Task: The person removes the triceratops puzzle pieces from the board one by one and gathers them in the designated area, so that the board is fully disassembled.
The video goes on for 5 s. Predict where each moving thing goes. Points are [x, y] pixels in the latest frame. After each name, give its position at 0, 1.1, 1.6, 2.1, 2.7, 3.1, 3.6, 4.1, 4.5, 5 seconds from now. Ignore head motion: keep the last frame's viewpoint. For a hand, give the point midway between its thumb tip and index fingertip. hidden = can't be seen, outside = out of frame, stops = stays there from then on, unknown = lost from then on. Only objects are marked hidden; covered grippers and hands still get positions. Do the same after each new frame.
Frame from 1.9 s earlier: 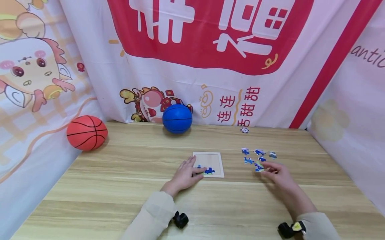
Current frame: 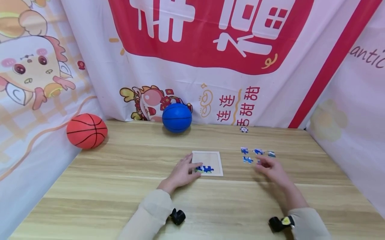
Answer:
dark blue puzzle piece: [208, 169] [208, 169] [208, 169] [208, 167] [237, 164] [258, 169] [266, 173] stops
right hand: [251, 161] [205, 170] [206, 169] [206, 167] [235, 164] [258, 168] [265, 171] [264, 172] [263, 169] [230, 158]

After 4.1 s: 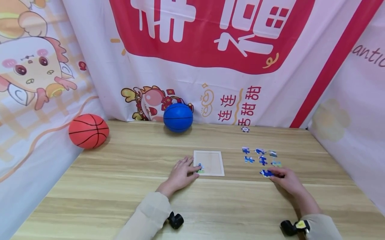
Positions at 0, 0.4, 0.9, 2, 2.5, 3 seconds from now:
light blue and green puzzle piece: [200, 168] [200, 168] [200, 168] [200, 167] [199, 167] [215, 164]
right hand: [265, 172] [264, 169] [231, 158] [199, 169] [199, 168] [214, 164]

